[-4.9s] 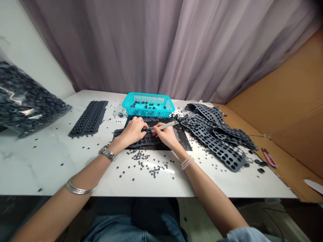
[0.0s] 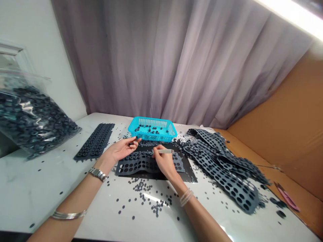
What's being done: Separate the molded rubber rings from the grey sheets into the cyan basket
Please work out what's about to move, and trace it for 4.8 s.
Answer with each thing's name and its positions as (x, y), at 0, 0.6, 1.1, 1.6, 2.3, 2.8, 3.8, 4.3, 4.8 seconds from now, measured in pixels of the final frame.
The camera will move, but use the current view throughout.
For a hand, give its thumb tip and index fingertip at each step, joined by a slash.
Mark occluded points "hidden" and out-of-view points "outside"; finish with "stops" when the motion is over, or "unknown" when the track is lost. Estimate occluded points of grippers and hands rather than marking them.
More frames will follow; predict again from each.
white pen-shaped tool: (164, 151) (166, 155) (170, 153) (163, 158) (163, 149) (157, 150) (167, 149) (170, 148) (200, 155)
left hand: (136, 139)/(136, 139) (141, 140)/(143, 139) (142, 140)/(144, 136) unknown
right hand: (155, 148)/(154, 154) (158, 149)/(158, 154) (162, 147)/(160, 153) (156, 151)/(157, 157) (152, 147)/(150, 151) (149, 151)/(148, 157) (157, 147)/(154, 151) (162, 145)/(159, 150) (193, 141)/(189, 139)

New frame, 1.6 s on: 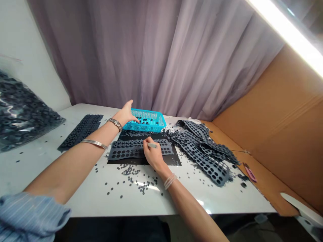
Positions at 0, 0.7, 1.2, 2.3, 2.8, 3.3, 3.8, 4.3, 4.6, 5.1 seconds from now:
white pen-shaped tool: (151, 145) (152, 138) (146, 139) (155, 137) (158, 137) (184, 141) (147, 139) (143, 138) (144, 138) (149, 139)
right hand: (145, 139)/(145, 145) (142, 136)/(140, 140) (139, 140)/(137, 145) (146, 136)/(143, 140) (151, 134)/(148, 138) (179, 129)/(175, 127) (137, 139)/(136, 143) (135, 140)/(133, 144) (135, 140)/(134, 144) (138, 138)/(136, 142)

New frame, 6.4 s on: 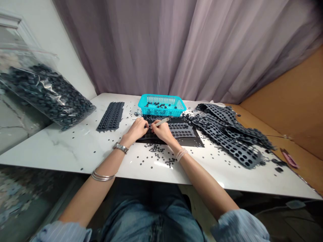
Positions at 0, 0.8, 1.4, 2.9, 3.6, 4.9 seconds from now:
white pen-shaped tool: (160, 122) (165, 122) (198, 119) (156, 119) (152, 121) (152, 124)
left hand: (147, 128)/(150, 128) (144, 115)/(145, 116) (143, 120)/(144, 119) (143, 124)/(143, 125) (139, 128)/(142, 125) (145, 119)/(144, 120)
right hand: (153, 124)/(151, 128) (157, 117)/(153, 119) (192, 114)/(195, 113) (149, 125)/(146, 128) (146, 124)/(143, 127) (145, 118)/(144, 120)

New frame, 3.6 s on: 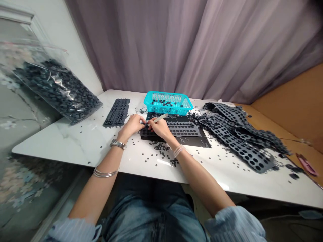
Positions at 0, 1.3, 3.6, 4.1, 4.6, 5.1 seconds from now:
white pen-shaped tool: (158, 119) (158, 122) (202, 121) (200, 121) (200, 120) (205, 120)
grey perforated rubber sheet: (170, 130) (170, 130) (170, 130) (162, 131) stops
left hand: (144, 125)/(147, 123) (151, 117)/(150, 117) (183, 95)/(182, 96) (184, 127)/(188, 127) (179, 110)/(180, 112) (179, 120)/(183, 115)
right hand: (151, 122)/(148, 125) (151, 116)/(150, 117) (194, 120)/(191, 122) (192, 123)/(189, 125) (193, 122)/(190, 125) (197, 118)/(193, 120)

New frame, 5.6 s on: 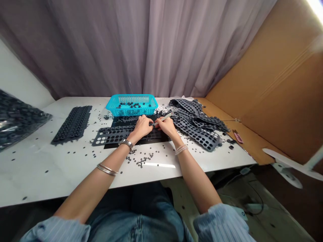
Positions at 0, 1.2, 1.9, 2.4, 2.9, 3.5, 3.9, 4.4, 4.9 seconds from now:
white pen-shaped tool: (165, 118) (171, 116) (163, 119) (163, 119) (165, 118) (160, 119) stops
grey perforated rubber sheet: (131, 133) (138, 132) (134, 133) (136, 133) (136, 133) (134, 133) (138, 132) stops
left hand: (153, 126)/(155, 124) (140, 115)/(142, 110) (150, 126)/(152, 124) (139, 111)/(139, 112) (139, 114)/(141, 109) (148, 123)/(148, 122) (146, 118)/(143, 117) (137, 112)/(137, 109) (144, 117)/(142, 117)
right hand: (158, 121)/(155, 123) (164, 115)/(160, 117) (156, 121)/(153, 123) (156, 121)/(153, 123) (157, 119)/(154, 121) (153, 122)/(151, 124) (154, 122)/(150, 125) (155, 119)/(152, 121) (152, 121)/(149, 124)

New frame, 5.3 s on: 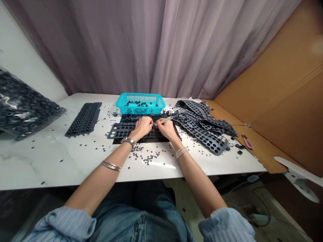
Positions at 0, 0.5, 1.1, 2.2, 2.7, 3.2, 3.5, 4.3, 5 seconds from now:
white pen-shaped tool: (165, 120) (172, 118) (172, 118) (169, 119) (173, 118) (167, 120) (164, 121) (167, 120) (167, 119)
handful of black rubber rings: (141, 117) (140, 118) (143, 117) (137, 117) (136, 106) hidden hidden hidden hidden
left hand: (153, 123)/(152, 121) (143, 112)/(143, 109) (146, 116)/(145, 112) (140, 110)/(140, 110) (140, 96)/(142, 96) (146, 90)/(148, 93) (150, 123)/(151, 121) (139, 112)/(139, 111) (140, 113)/(144, 112)
right hand: (158, 122)/(155, 124) (164, 117)/(160, 119) (163, 118)/(159, 119) (161, 119)/(157, 121) (165, 117)/(161, 119) (161, 119)/(157, 121) (157, 121)/(154, 123) (161, 119)/(157, 121) (159, 116)/(157, 118)

